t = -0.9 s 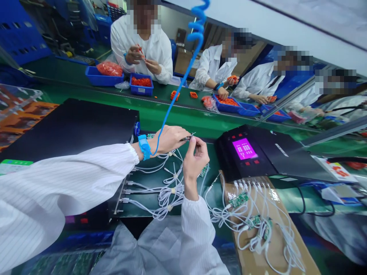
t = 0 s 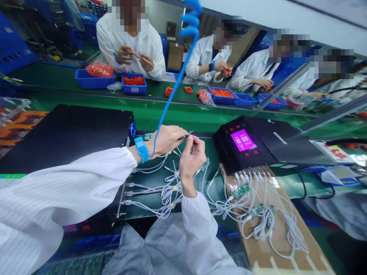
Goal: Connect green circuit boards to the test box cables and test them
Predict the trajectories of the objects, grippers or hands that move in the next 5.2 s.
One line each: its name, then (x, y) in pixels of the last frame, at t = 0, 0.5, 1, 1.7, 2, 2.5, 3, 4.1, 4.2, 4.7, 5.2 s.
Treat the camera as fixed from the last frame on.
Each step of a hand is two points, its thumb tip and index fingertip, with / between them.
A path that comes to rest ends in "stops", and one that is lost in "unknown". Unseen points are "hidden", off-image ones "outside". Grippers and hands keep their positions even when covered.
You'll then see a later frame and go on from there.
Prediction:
green circuit board: (186, 135) (190, 131) (184, 131) (157, 139) (161, 144) stops
green circuit board: hidden (176, 130) (173, 127) (158, 121) (163, 137) (168, 144) (173, 140) (179, 138) stops
left hand: (184, 137)/(186, 136) (188, 133)/(188, 132) (182, 132)/(179, 128) (166, 123)/(161, 118) (169, 129)/(166, 129) (175, 135)/(175, 135) (183, 135)/(178, 135) (184, 135)/(179, 132) (184, 137)/(178, 132) (186, 139)/(175, 139) (187, 137)/(177, 138)
right hand: (192, 137)/(189, 137) (182, 138)/(183, 134) (183, 137)/(182, 137) (180, 140)/(177, 139) (185, 158)/(185, 157) (181, 159)/(179, 158) (181, 158)/(178, 157) (186, 154)/(182, 157) (186, 154)/(182, 156) (185, 153)/(181, 156) (189, 153)/(184, 155)

